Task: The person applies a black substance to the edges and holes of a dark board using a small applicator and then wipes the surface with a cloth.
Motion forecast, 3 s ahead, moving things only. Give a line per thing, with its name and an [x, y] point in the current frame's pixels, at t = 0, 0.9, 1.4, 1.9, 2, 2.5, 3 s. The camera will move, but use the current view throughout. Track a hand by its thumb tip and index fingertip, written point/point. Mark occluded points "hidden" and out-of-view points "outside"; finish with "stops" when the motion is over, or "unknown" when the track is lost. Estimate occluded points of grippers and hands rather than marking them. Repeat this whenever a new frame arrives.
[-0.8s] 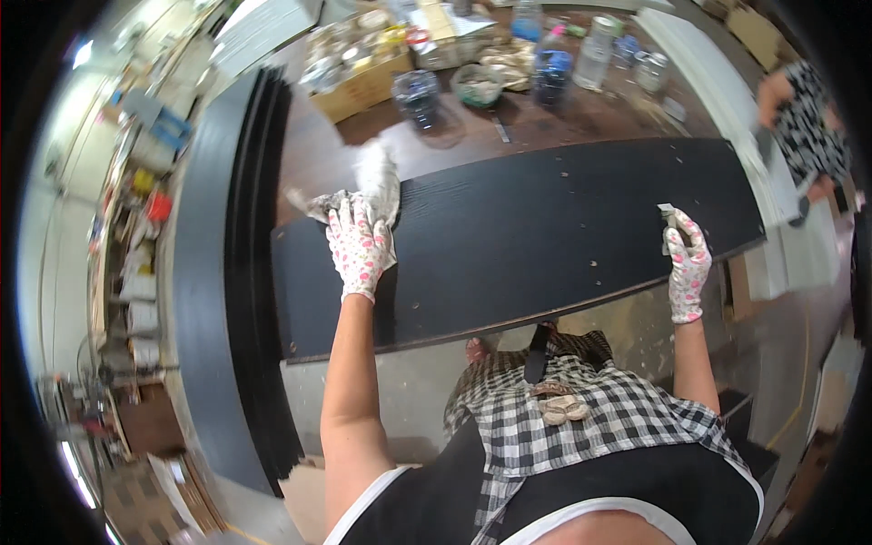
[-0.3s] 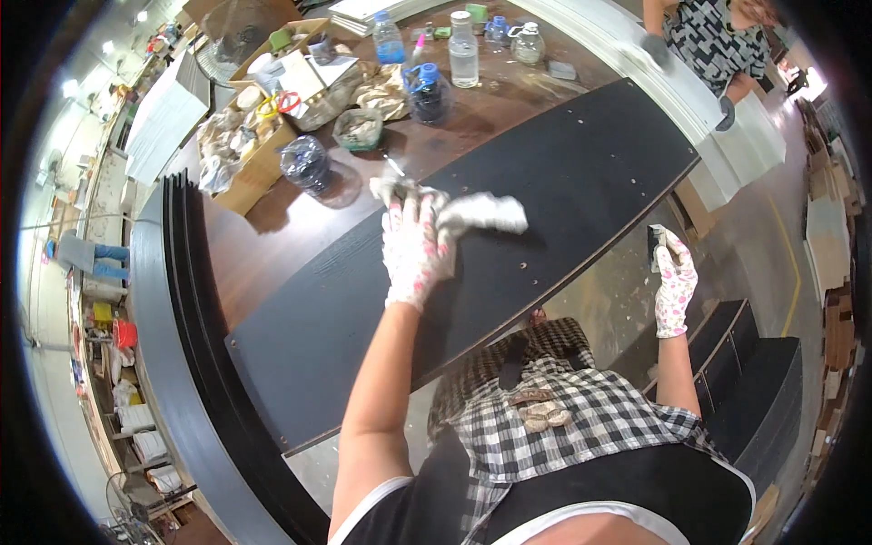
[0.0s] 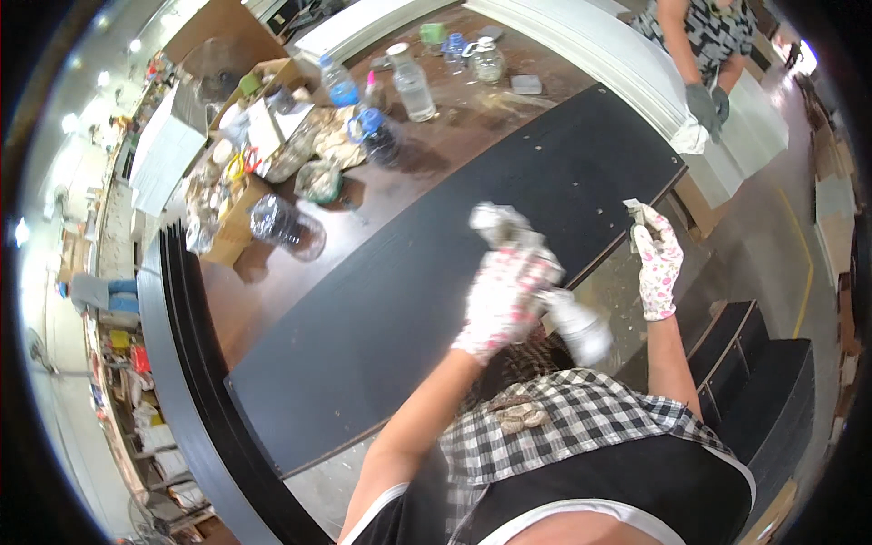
white wiping cloth: [534, 272] [586, 133] [587, 119] [594, 234] [540, 253] [292, 446] [399, 438]
small flat applicator: [635, 218] [686, 272] [686, 285] [668, 204] [617, 174] [366, 202] [362, 231]
left hand: [522, 285]/[529, 260] [582, 150]/[583, 121] [594, 141]/[603, 123] [581, 266]/[591, 227] [531, 299]/[534, 255] [305, 464]/[286, 454] [436, 450]/[404, 428]
right hand: [630, 233]/[636, 211] [687, 282]/[696, 269] [686, 299]/[697, 290] [671, 212]/[681, 187] [623, 184]/[625, 153] [369, 207]/[353, 176] [361, 230]/[341, 195]

